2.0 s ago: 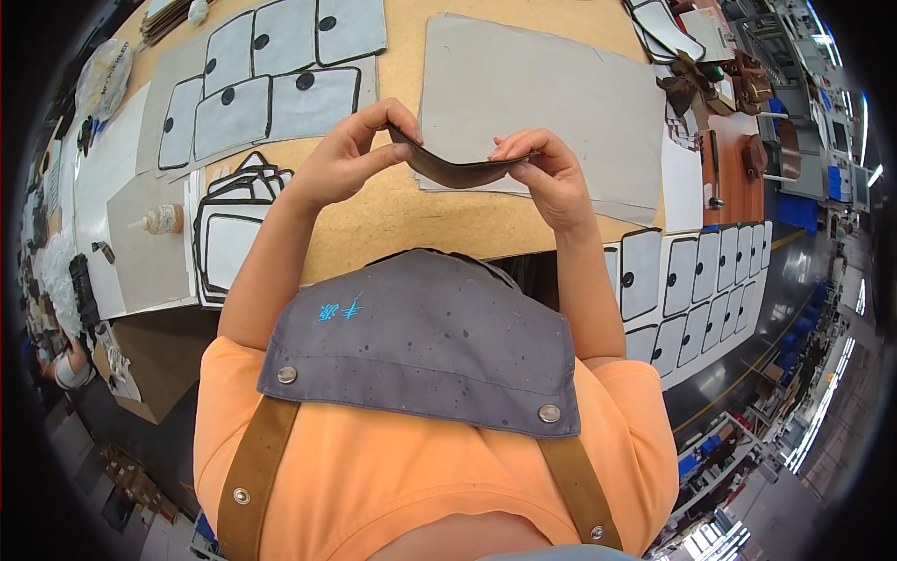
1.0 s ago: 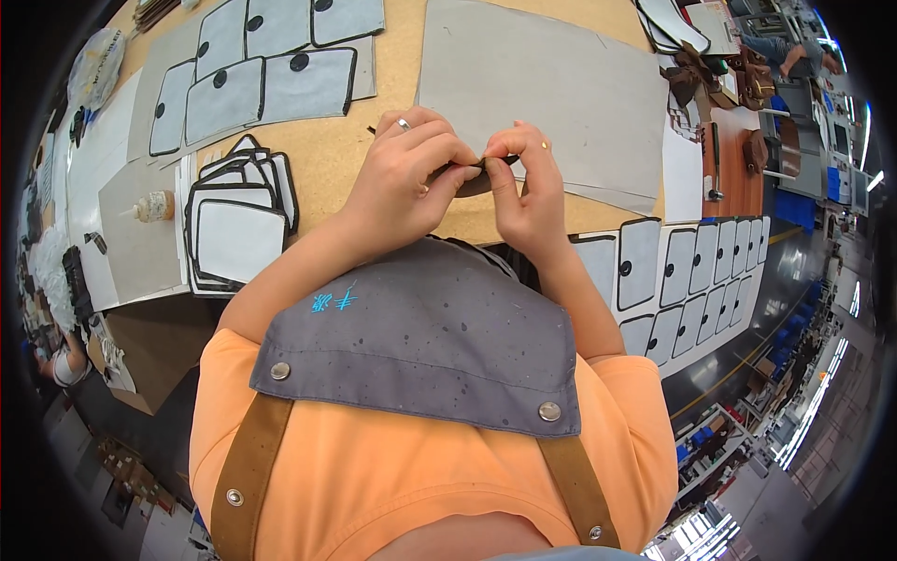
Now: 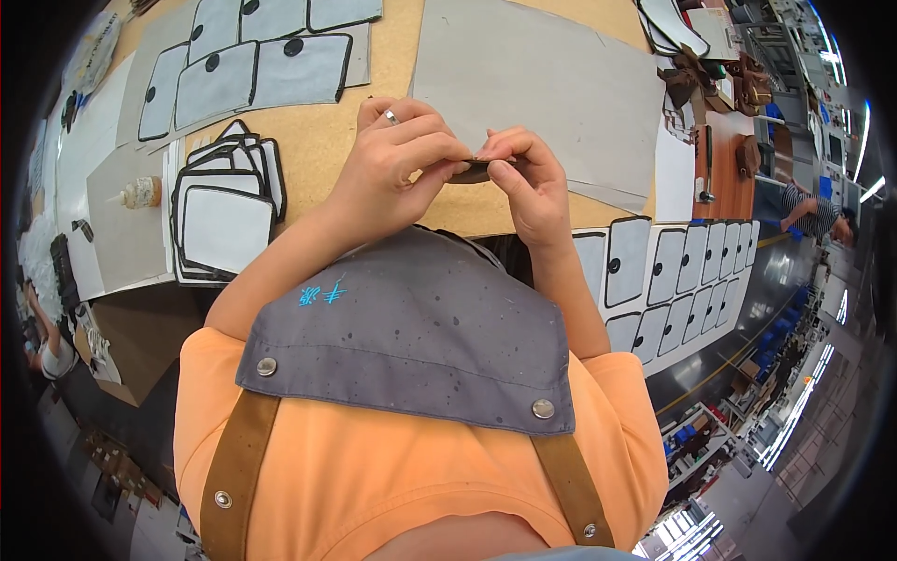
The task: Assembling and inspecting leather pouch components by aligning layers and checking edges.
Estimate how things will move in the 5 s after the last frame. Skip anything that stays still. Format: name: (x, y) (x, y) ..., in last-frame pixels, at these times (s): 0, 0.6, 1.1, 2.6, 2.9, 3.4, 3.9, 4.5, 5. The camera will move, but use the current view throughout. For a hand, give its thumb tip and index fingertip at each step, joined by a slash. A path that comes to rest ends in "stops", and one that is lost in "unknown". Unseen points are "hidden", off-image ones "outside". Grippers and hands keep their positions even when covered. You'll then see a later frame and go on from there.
dark brown leather pouch: (471, 173) (458, 204) (470, 175) (373, 127) (423, 155) (435, 85) (404, 73) (407, 93) (394, 84)
left hand: (451, 160)/(456, 162) (463, 159)/(455, 158) (433, 92)/(444, 91) (491, 184)/(502, 161) (381, 77)/(390, 52) (271, 101)/(264, 85) (315, 79)/(314, 41) (326, 86)/(327, 48) (283, 102)/(278, 94)
right hand: (489, 168)/(492, 159) (479, 172)/(492, 148) (511, 142)/(523, 121) (496, 164)/(485, 126) (489, 170)/(473, 128) (507, 144)/(510, 102) (505, 143)/(508, 107) (496, 115)/(491, 93) (502, 109)/(498, 87)

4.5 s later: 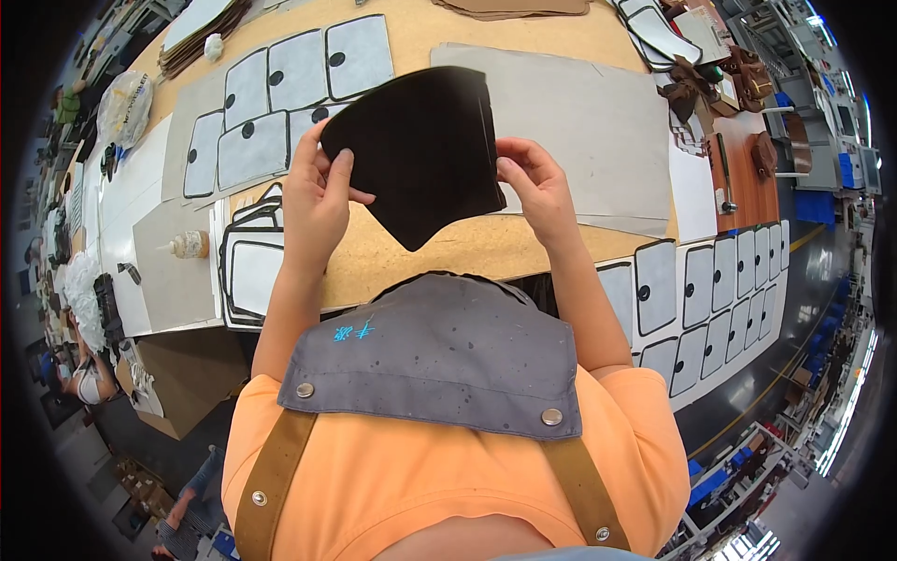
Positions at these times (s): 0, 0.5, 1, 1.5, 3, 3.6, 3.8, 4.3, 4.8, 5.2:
dark brown leather pouch: (418, 154) (407, 146) (419, 170) (428, 246) (424, 268) (430, 266) (429, 267) (439, 250) (433, 244) (432, 246)
left hand: (347, 154)/(344, 121) (314, 168)/(309, 161) (329, 231)/(333, 211) (310, 333)/(320, 328) (438, 190)/(443, 176) (437, 190)/(445, 185) (437, 188)/(441, 186) (447, 195)/(436, 191) (440, 183)/(425, 179) (446, 186)/(432, 180)
right hand: (499, 163)/(493, 143) (502, 157)/(498, 137) (514, 152)/(515, 131) (486, 182)/(482, 168) (461, 191)/(468, 187) (457, 195)/(462, 193) (456, 198)/(465, 191) (467, 196)/(466, 192) (465, 185)/(470, 173) (472, 183)/(474, 186)

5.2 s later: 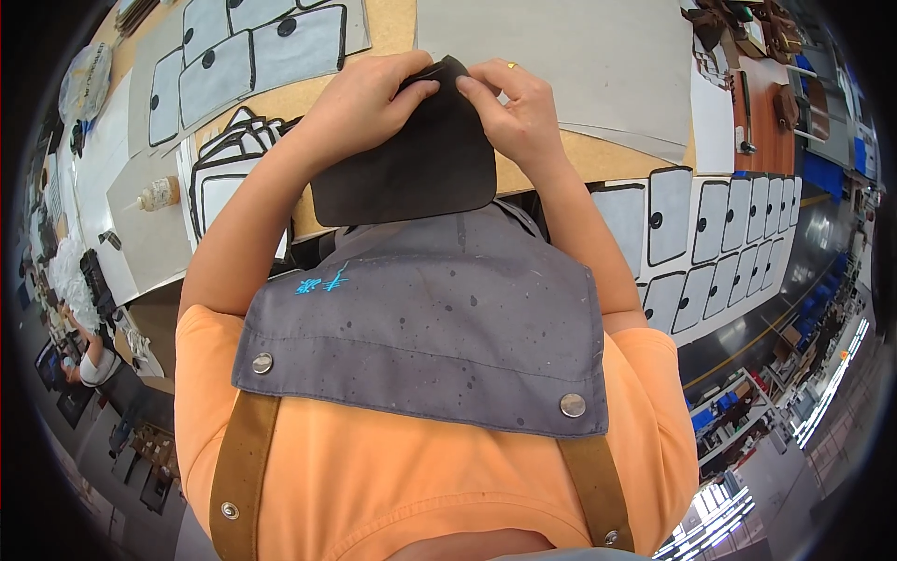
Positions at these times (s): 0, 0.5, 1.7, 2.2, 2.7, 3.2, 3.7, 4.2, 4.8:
dark brown leather pouch: (418, 157) (413, 157) (483, 36) (427, 33) (423, 29) (356, 43) (441, 102) (432, 72) (432, 117)
left hand: (433, 85)/(416, 79) (431, 87)/(424, 81) (383, 14)/outside (364, 37)/(375, 8) (374, 55)/(378, 5) (434, 112)/(433, 49) (382, 62)/(403, 46) (378, 51)/(385, 48) (406, 61)/(411, 61)
right hand: (466, 81)/(469, 85) (495, 66)/(488, 74) (624, 80)/(618, 67) (483, 28)/outside (471, 22)/(495, 13) (449, 46)/(445, 40) (499, 79)/(482, 66) (497, 60)/(492, 43) (502, 73)/(500, 65)

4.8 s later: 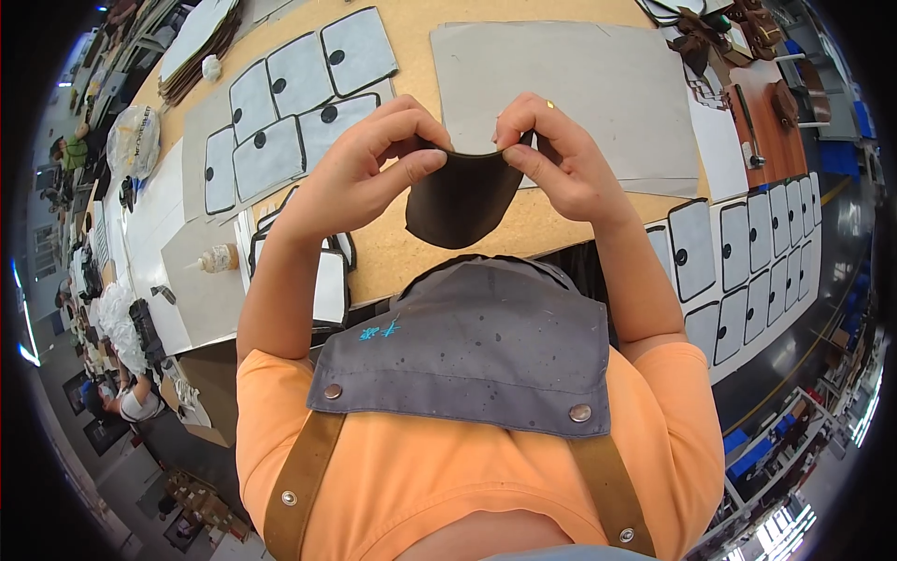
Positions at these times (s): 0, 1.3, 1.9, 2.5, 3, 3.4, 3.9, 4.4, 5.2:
dark brown leather pouch: (462, 196) (446, 182) (442, 185) (459, 166) (451, 160) (500, 124) (510, 130) (485, 74) (467, 75)
left hand: (436, 155)/(440, 155) (450, 150)/(445, 141) (440, 132)/(437, 127) (469, 133)/(462, 130) (415, 95)/(434, 90) (409, 193)/(414, 194) (442, 247)/(439, 251) (453, 251)/(450, 254) (411, 176)/(410, 178)
right hand: (511, 154)/(508, 148) (486, 166)/(488, 152) (500, 159)/(502, 155) (484, 135)/(484, 142) (512, 125)/(512, 120) (564, 173)/(560, 159) (533, 138)/(544, 124) (522, 90)/(532, 74) (547, 108)/(546, 97)

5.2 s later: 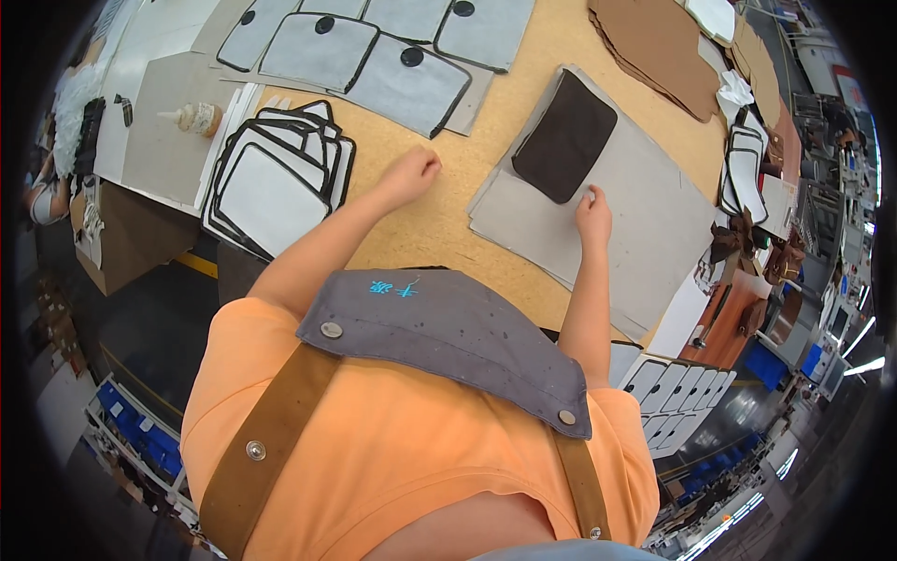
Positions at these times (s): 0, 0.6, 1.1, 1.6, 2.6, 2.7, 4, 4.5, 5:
grey-lined leather panel with black dot: (409, 84) (397, 73) (409, 198) (407, 222) (427, 186) (432, 177) (481, 261) (475, 283) (470, 277)
left hand: (437, 167)/(433, 166) (415, 107)/(415, 96) (435, 227)/(448, 224) (381, 224)/(372, 226) (425, 137)/(436, 118) (433, 145)/(444, 120) (464, 203)/(455, 198) (478, 226)/(471, 225) (474, 229)/(465, 229)
right hand: (587, 197)/(593, 185) (509, 237)/(511, 231) (493, 186)/(489, 181) (482, 194)/(474, 200) (522, 221)/(532, 202) (537, 215)/(547, 196) (543, 214)/(554, 218) (495, 231)/(505, 231) (493, 236)/(502, 237)

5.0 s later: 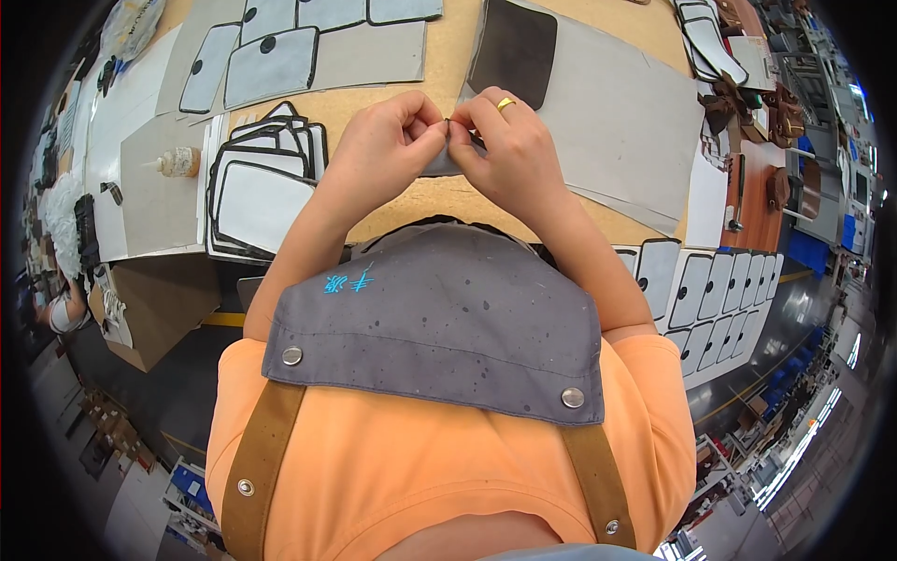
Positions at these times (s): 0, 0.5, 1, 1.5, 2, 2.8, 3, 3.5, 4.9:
grey-lined leather panel with black dot: (443, 163) (466, 180) (468, 186) (421, 210) (405, 205) (459, 137) (458, 136) (451, 156) (438, 203)
left hand: (438, 129)/(432, 134) (453, 151)/(442, 156) (457, 154)/(448, 159) (419, 137)/(422, 143) (354, 237)/(376, 213) (372, 125)/(386, 115) (380, 124)/(393, 117) (370, 171)/(358, 160) (401, 184)/(407, 186)
right hand: (459, 128)/(468, 125) (474, 119)/(474, 131) (463, 141)/(466, 152) (464, 162)/(469, 155) (471, 216)/(460, 203) (545, 152)/(540, 136) (543, 147)/(555, 122) (461, 199)/(455, 181) (509, 207)/(506, 198)

